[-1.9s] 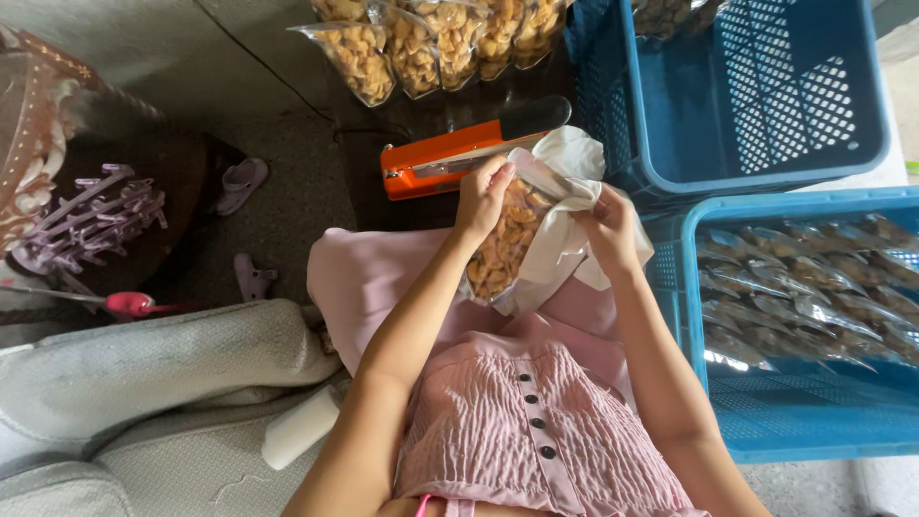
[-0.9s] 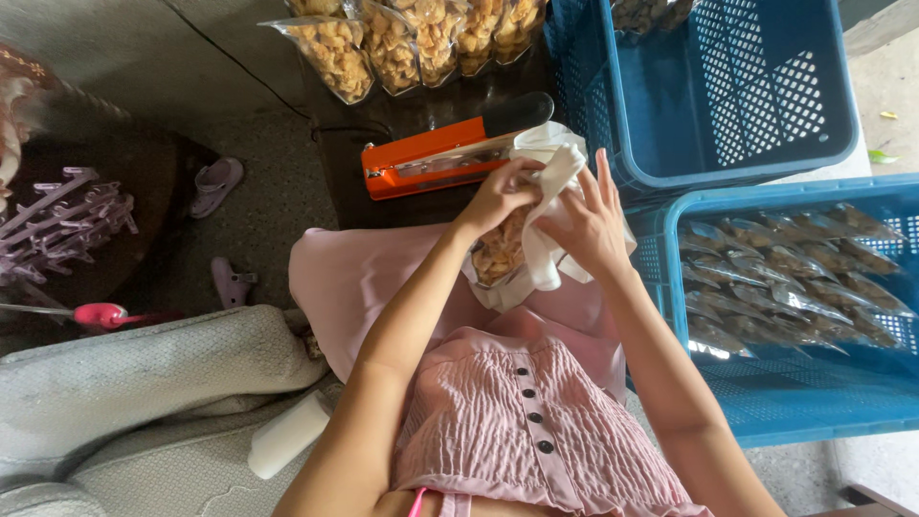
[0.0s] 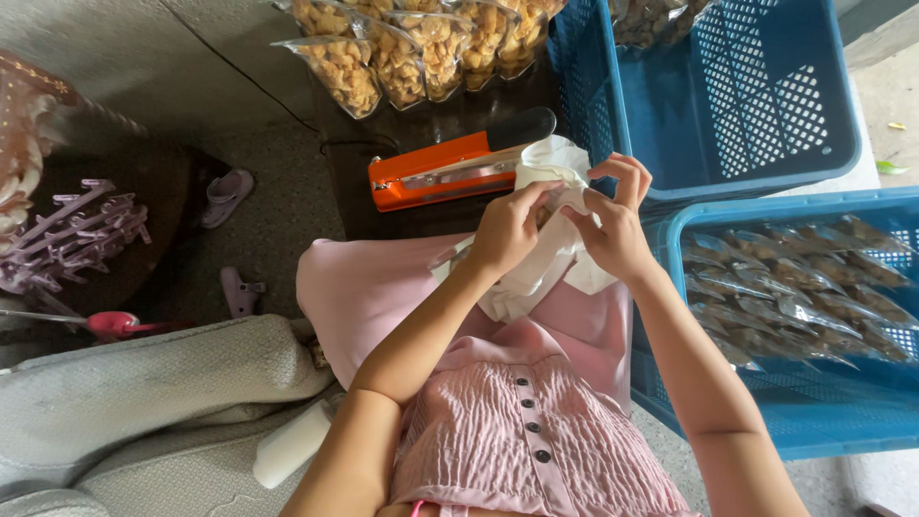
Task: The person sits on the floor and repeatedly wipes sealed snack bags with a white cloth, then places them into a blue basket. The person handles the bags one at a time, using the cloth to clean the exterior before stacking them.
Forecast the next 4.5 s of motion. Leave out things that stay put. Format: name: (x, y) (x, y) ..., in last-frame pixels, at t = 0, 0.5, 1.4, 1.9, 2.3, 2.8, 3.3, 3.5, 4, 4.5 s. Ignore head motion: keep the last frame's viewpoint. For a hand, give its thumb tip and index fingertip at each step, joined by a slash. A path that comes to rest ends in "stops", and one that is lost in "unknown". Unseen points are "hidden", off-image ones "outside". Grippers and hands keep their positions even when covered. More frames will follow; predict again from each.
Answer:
white cloth: (549, 244) (553, 239) (554, 243) (564, 245) (562, 231) (565, 232) (575, 252) (589, 233) (535, 245) (528, 250)
clear and foil snack pouch: (481, 244) (481, 249) (487, 236) (499, 266) (499, 261) (508, 249) (519, 229) (515, 230) (491, 256) (490, 260)
left hand: (534, 207)/(558, 180) (543, 203)/(562, 180) (514, 178)/(515, 174) (538, 205)/(548, 217) (538, 210)/(545, 218) (531, 195)/(525, 208) (526, 185)/(534, 189) (527, 198)/(540, 180) (518, 205)/(522, 196) (508, 208)/(515, 195)
right hand: (563, 214)/(582, 209) (554, 221)/(554, 198) (556, 248)/(561, 236) (550, 257)/(573, 232) (553, 276)/(575, 244) (567, 287)/(583, 250) (602, 245)/(614, 210) (614, 242)/(612, 183) (544, 219)/(537, 193) (531, 225)/(539, 201)

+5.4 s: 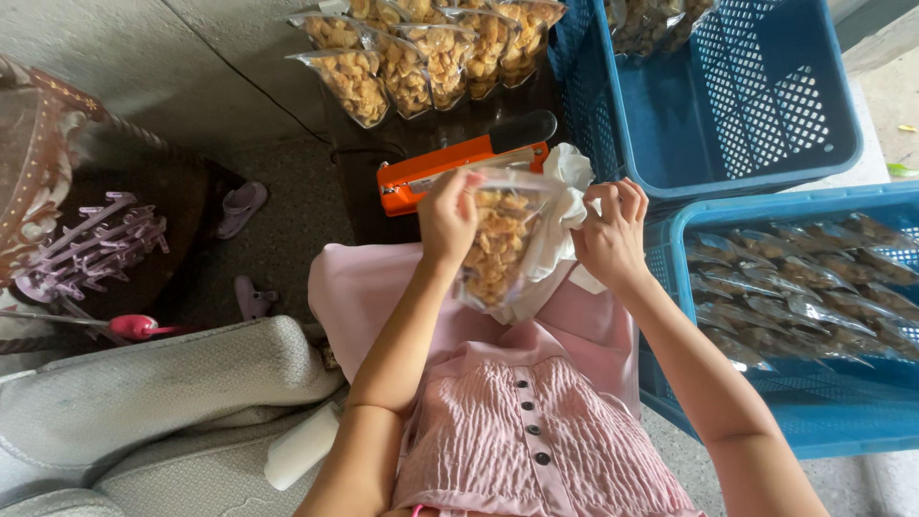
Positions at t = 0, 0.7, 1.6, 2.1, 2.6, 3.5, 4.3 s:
white cloth: (553, 237) (560, 225) (531, 199) (527, 217) (530, 222) (505, 266) (508, 225)
clear and foil snack pouch: (503, 237) (534, 177) (502, 153) (505, 139) (505, 131) (488, 129) (543, 126)
left hand: (475, 177)/(478, 178) (534, 189)/(503, 146) (504, 197)/(513, 161) (507, 192)/(524, 161) (502, 190)/(526, 164) (429, 126)/(488, 106) (515, 194)/(530, 156)
right hand: (575, 228)/(583, 206) (593, 191)/(590, 171) (512, 195)/(551, 131) (499, 212)/(548, 151) (512, 212)/(556, 156) (502, 293)/(482, 253) (503, 217)/(513, 177)

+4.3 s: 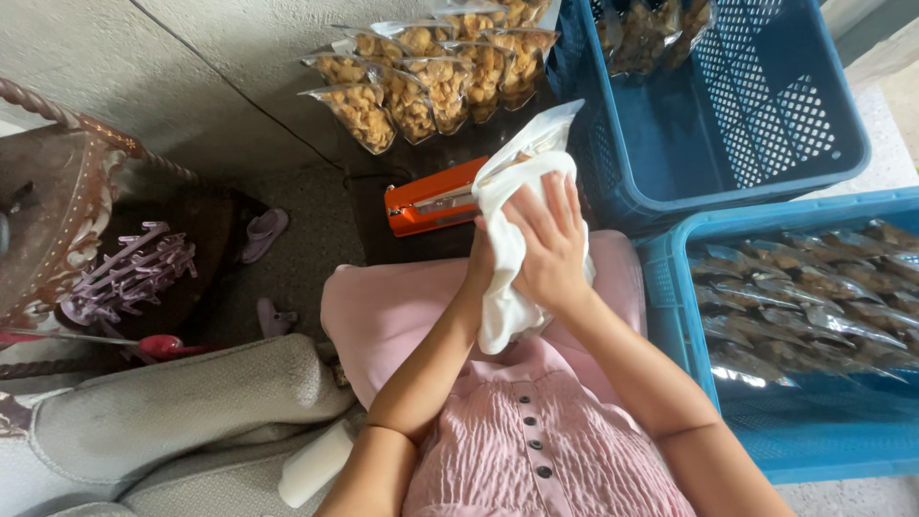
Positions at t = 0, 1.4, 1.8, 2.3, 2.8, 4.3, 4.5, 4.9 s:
white cloth: (510, 244) (552, 287) (552, 287) (552, 287) (552, 287) (638, 242) (615, 255) (575, 242)
clear and foil snack pouch: (531, 151) (559, 43) (536, 103) (529, 86) stops
clear and foil snack pouch: (612, 37) (612, 37) (612, 37) (612, 37) (612, 37) (654, 2) (573, 148) (530, 242)
left hand: (510, 215)/(528, 178) (541, 51)/(548, 41) (522, 100)/(501, 87) (506, 109)/(494, 126) (599, 129)/(612, 99) (616, 69)/(630, 58) (572, 173)/(590, 157) (551, 255)/(533, 211)
right hand: (501, 237)/(508, 198) (602, 157)/(612, 118) (541, 136)/(555, 113) (571, 140)/(593, 96) (598, 177)/(611, 151) (657, 224)/(637, 207) (609, 272)/(590, 249) (553, 257)/(550, 224)

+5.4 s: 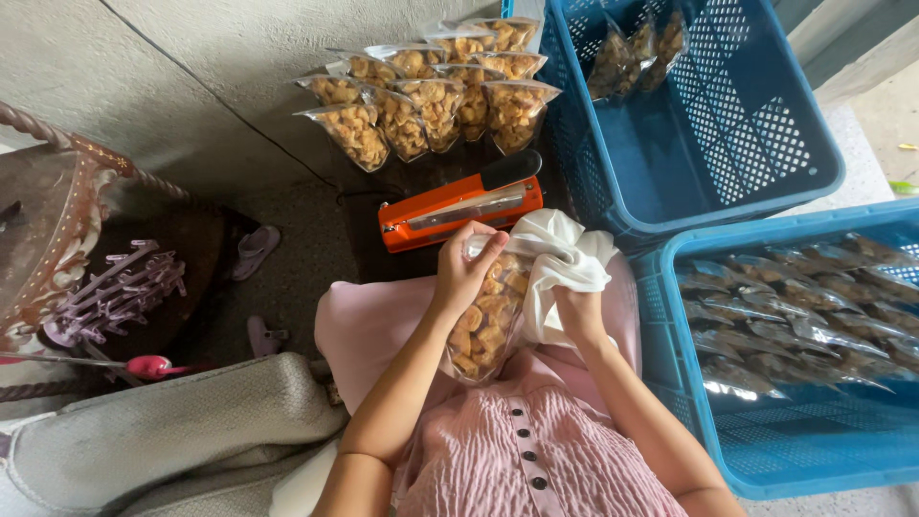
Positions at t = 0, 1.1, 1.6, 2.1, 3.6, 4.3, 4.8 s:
white cloth: (564, 261) (565, 264) (547, 271) (569, 248) (587, 247) (609, 270) (613, 284)
clear and foil snack pouch: (488, 313) (490, 322) (473, 320) (503, 314) (503, 283) (502, 325) (504, 317)
left hand: (504, 237)/(499, 239) (514, 264)/(508, 255) (499, 257)/(494, 253) (520, 248)/(533, 237) (532, 202)/(532, 206) (537, 249)/(534, 273) (537, 250)/(541, 262)
right hand: (554, 271)/(546, 257) (542, 275)/(539, 257) (517, 292)/(521, 259) (536, 262)/(536, 238) (561, 255)/(562, 233) (566, 299)/(564, 243) (578, 314)/(572, 259)

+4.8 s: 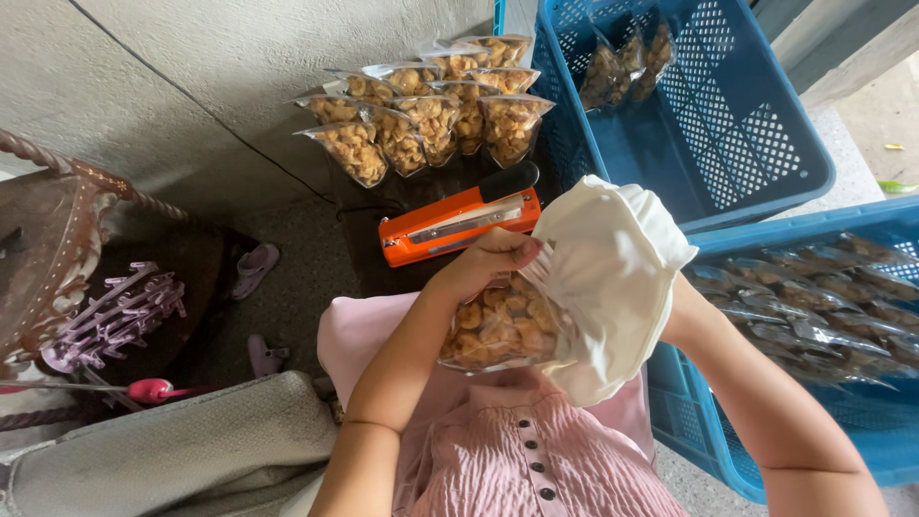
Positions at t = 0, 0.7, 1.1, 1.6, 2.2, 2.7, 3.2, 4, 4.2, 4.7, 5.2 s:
white cloth: (612, 280) (615, 290) (620, 280) (573, 274) (554, 276) (562, 278) (558, 279) (566, 273) (567, 273) (572, 277) (558, 278)
clear and foil snack pouch: (505, 319) (506, 295) (531, 281) (528, 278) (514, 280) (514, 272) (512, 279) (513, 276) (513, 274) (519, 267) (514, 277)
left hand: (536, 252)/(541, 264) (521, 231)/(526, 251) (534, 230)/(532, 237) (540, 232)/(542, 226) (507, 250)/(519, 230) (492, 239)/(505, 231) (523, 246)/(520, 237) (516, 248)/(518, 238) (507, 248)/(505, 238) (500, 229)/(493, 221) (506, 246)/(516, 244)
right hand: (578, 312)/(572, 258) (601, 331)/(594, 282) (602, 305)/(601, 256) (558, 251)/(559, 229) (534, 257)/(533, 237) (551, 250)/(553, 230) (547, 259)/(544, 232) (554, 262)/(556, 233) (558, 259)/(561, 230) (576, 249)/(577, 233) (544, 260)/(541, 239)

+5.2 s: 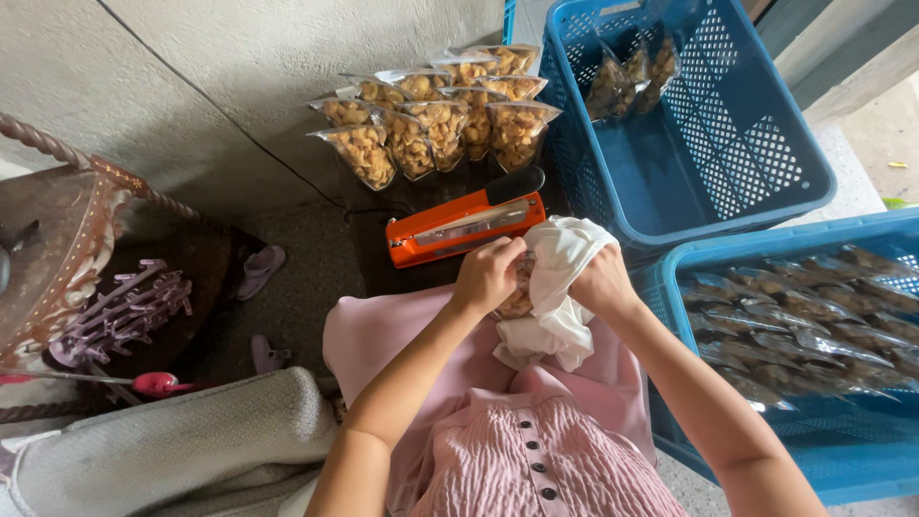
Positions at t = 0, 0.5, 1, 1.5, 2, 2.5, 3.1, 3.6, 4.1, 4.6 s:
white cloth: (560, 284) (563, 284) (530, 261) (544, 251) (545, 251) (569, 260) (559, 262) (548, 294) (577, 267) (535, 247)
clear and foil snack pouch: (517, 283) (509, 270) (489, 230) (499, 233) (500, 225) (525, 216) (507, 225) (479, 193) (476, 205) (496, 221)
left hand: (509, 252)/(519, 250) (514, 267)/(471, 234) (469, 246)/(508, 233) (491, 261)/(493, 217) (513, 274)/(497, 212) (535, 272)/(518, 213) (527, 276)/(490, 216) (449, 201)/(465, 181) (435, 195)/(449, 180) (473, 242)/(515, 216)
right hand: (546, 266)/(543, 246) (557, 262)/(556, 244) (502, 298)/(497, 267) (521, 229)/(521, 198) (508, 250)/(514, 229) (520, 259)/(528, 229) (518, 271)/(524, 243) (522, 284)/(536, 249) (514, 296)/(517, 272) (500, 264)/(513, 225)

